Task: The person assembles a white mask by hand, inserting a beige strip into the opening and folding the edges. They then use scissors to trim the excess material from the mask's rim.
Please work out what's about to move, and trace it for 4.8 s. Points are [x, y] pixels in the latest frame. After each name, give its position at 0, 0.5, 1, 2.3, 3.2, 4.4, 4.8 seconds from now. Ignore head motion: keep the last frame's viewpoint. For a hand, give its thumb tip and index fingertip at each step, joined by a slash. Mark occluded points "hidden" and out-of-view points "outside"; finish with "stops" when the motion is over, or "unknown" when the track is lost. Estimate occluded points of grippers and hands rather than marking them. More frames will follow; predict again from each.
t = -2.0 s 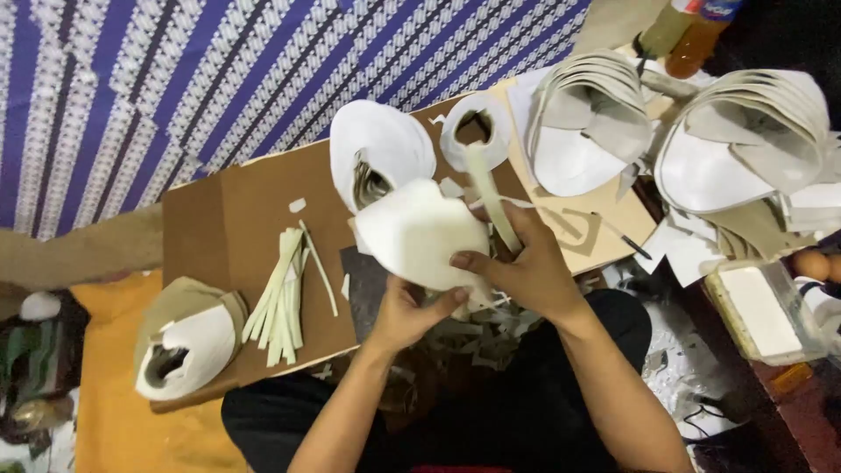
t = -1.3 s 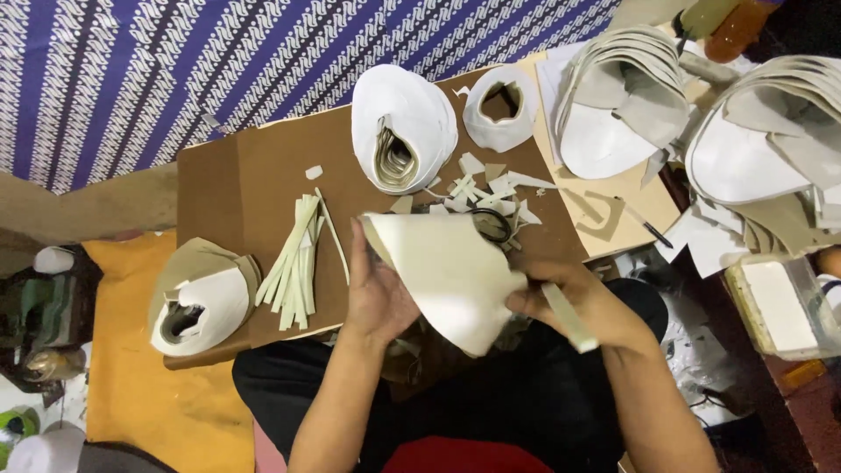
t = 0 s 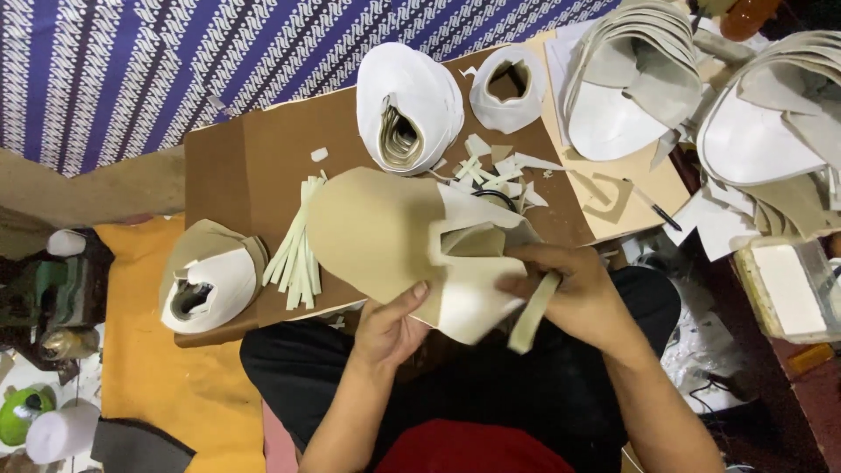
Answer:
white and beige mask piece: [420, 254] [480, 275] [450, 312] [451, 299] [428, 325] stops
beige foam strip: [536, 309] [502, 333] [498, 266] [480, 268] [494, 301] [497, 309] [493, 318]
left hand: [418, 288]/[415, 239] [441, 304]/[440, 264] [472, 281]/[464, 279] [458, 292]/[459, 268] [462, 312]/[466, 289] [475, 319]/[466, 299] [454, 321]/[460, 313]
right hand: [492, 285]/[495, 261] [509, 296]/[493, 296] [498, 324]/[505, 223] [498, 304]/[481, 254] [480, 309]/[477, 297] [484, 312]/[484, 305] [486, 345]/[486, 317]

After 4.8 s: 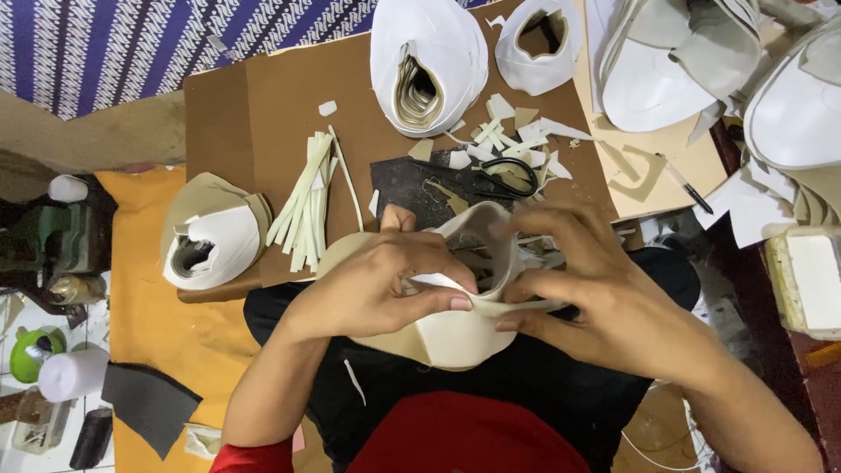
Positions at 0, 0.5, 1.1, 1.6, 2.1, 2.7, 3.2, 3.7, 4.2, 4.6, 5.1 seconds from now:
white and beige mask piece: [440, 315] [453, 327] [467, 320] [466, 320] [456, 321] [453, 314] [458, 311] [457, 327] [464, 335] [460, 341] [485, 324]
left hand: [470, 309]/[476, 298] [471, 321]/[477, 318] [481, 319]/[483, 311] [462, 312]/[456, 314] [483, 308]/[484, 306] [480, 295]/[473, 294] [480, 299]/[486, 284] [484, 316]/[480, 316] [477, 328]/[476, 324] [482, 327]/[477, 322] [486, 324]/[490, 318]
right hand: [502, 336]/[504, 306] [492, 341]/[507, 317] [491, 325]/[507, 300] [501, 340]/[511, 311] [491, 325]/[512, 305] [492, 316]/[505, 304] [498, 315]/[510, 305] [494, 339]/[505, 315] [486, 344]/[514, 321] [488, 345]/[505, 329] [488, 349]/[504, 329]

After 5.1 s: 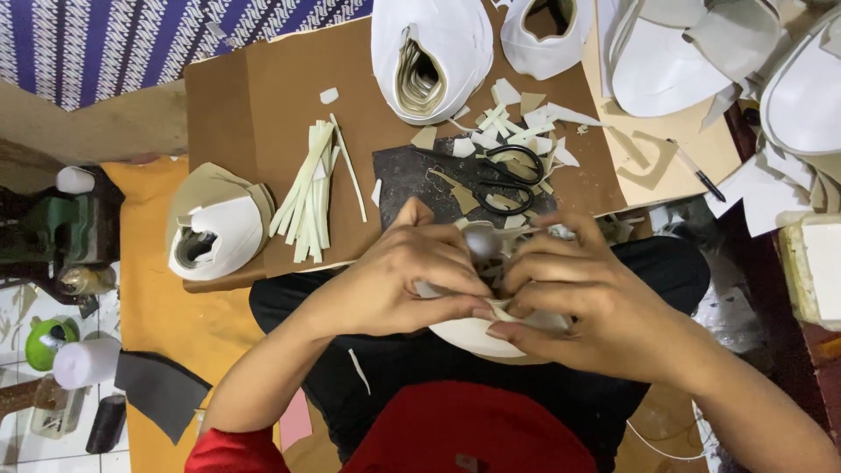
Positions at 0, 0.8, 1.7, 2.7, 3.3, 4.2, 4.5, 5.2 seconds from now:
white and beige mask piece: [486, 315] [482, 309] [477, 298] [495, 211] [494, 212] [438, 221] [416, 224] [448, 228]
beige foam strip: [506, 313] [508, 315] [510, 279] [503, 288] [503, 288] [446, 209] [429, 210] [465, 207]
black scissors: [490, 172] [490, 172] [490, 172] [490, 172] [490, 172] [483, 171] [505, 182] [506, 267]
left hand: [487, 316]/[491, 310] [488, 323]/[476, 314] [475, 282]/[474, 285] [468, 266]/[488, 264] [471, 277]/[492, 266] [420, 210]/[422, 213] [405, 208]/[406, 212] [438, 210]/[435, 210]
right hand: [489, 341]/[505, 320] [483, 328]/[501, 318] [487, 308]/[490, 291] [483, 290]/[513, 285] [486, 284]/[508, 284] [506, 195]/[508, 171] [523, 198]/[537, 176] [502, 297]/[515, 258]

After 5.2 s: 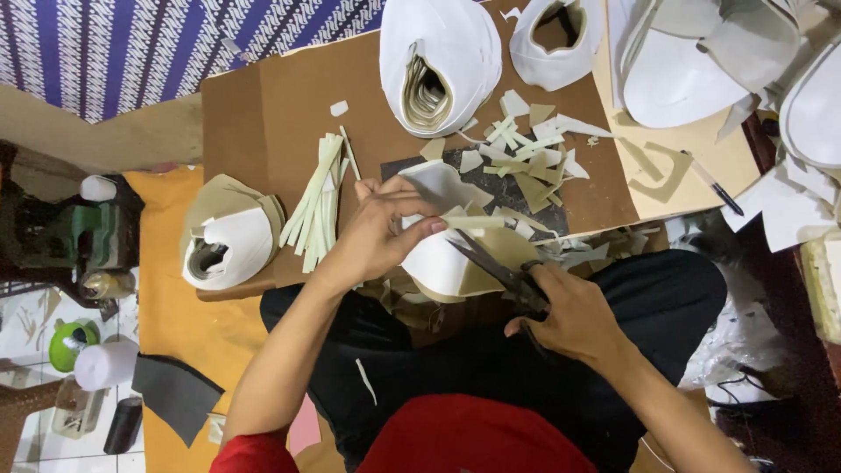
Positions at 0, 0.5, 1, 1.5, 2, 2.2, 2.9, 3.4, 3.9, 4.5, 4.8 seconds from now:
white and beige mask piece: [453, 243] [462, 246] [473, 252] [457, 233] [465, 268] [491, 259] [456, 229] [452, 271] [476, 280] [438, 188] [412, 190]
black scissors: [513, 282] [523, 285] [529, 286] [535, 193] [534, 208] stops
left hand: [444, 225]/[441, 225] [452, 233]/[445, 231] [463, 237]/[454, 233] [449, 211]/[436, 210] [455, 316]/[430, 184] [451, 307]/[433, 191] [463, 254]/[449, 215] [370, 201]/[401, 179] [451, 232]/[468, 207] [393, 179]/[429, 147] [395, 199]/[425, 165]
right hand: [510, 311]/[523, 272] [512, 329]/[534, 287] [519, 316]/[537, 314] [536, 211]/[559, 194] [489, 237]/[485, 224] [495, 232]/[494, 213] [476, 262]/[483, 226] [528, 209]/[507, 216] [553, 219]/[504, 233] [514, 198]/[481, 189] [472, 263]/[555, 204]

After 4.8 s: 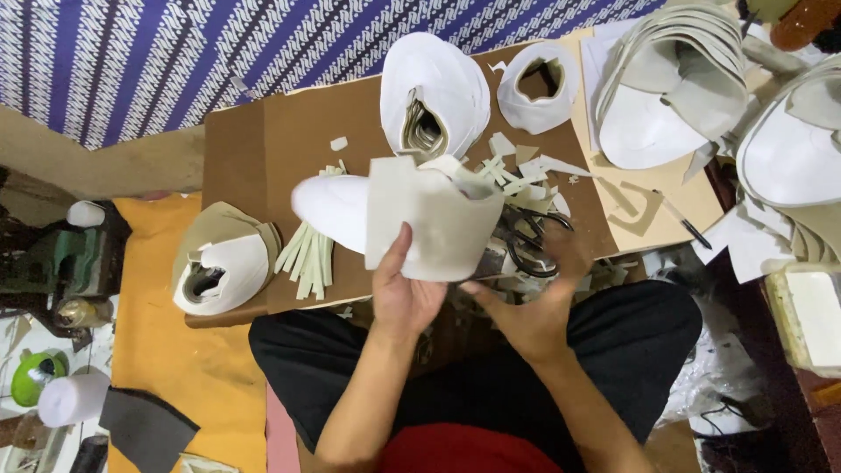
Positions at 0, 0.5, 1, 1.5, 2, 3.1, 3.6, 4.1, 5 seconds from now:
white and beige mask piece: [414, 217] [457, 239] [470, 229] [483, 263] [487, 258] [447, 263] [446, 251] [430, 236] [504, 212]
left hand: [398, 225]/[426, 194] [440, 243]/[448, 244] [375, 215]/[418, 204] [468, 267]/[461, 251] [429, 234]/[466, 233] [363, 228]/[424, 225] [425, 260]/[433, 232] [431, 262]/[451, 232] [498, 224]/[457, 156]
right hand: [469, 285]/[545, 231] [518, 232]/[524, 243] [613, 211]/[514, 209] [494, 196]/[507, 195] [489, 200]/[499, 216] [492, 336]/[476, 310] [468, 236]/[507, 202] [477, 229]/[484, 216] [488, 180]/[493, 184]

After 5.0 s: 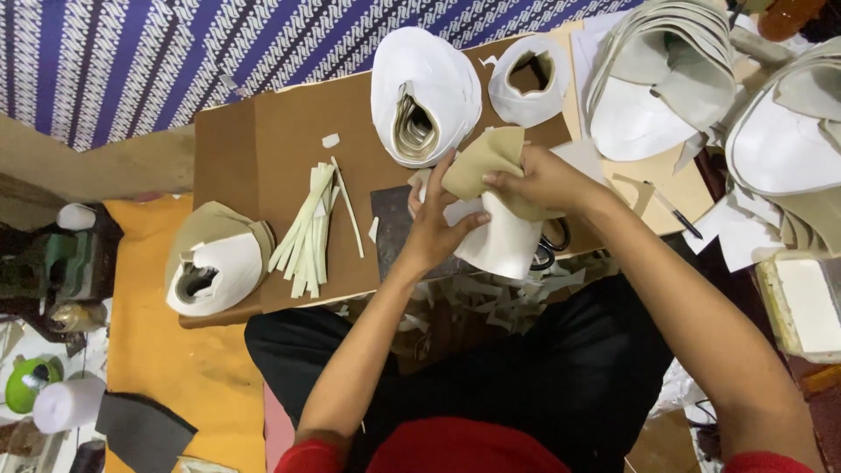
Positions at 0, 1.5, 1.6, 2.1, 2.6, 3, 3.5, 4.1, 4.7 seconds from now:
white and beige mask piece: [497, 208] [481, 224] [479, 225] [495, 259] [477, 260] [477, 275] [493, 229] [488, 198] [480, 208]
left hand: [491, 220]/[449, 153] [470, 212]/[460, 198] [471, 215]/[462, 200] [481, 251]/[480, 238] [475, 250]/[472, 237] [486, 255]/[488, 246] [487, 218]/[480, 221] [484, 230]/[481, 227] [462, 226]/[473, 233]
right hand: [481, 176]/[485, 181] [484, 171]/[493, 186] [526, 167]/[511, 177] [488, 230]/[500, 232] [478, 226]/[483, 240] [484, 250]/[496, 258] [490, 208]/[500, 217] [494, 202]/[507, 203] [475, 240]/[482, 224]

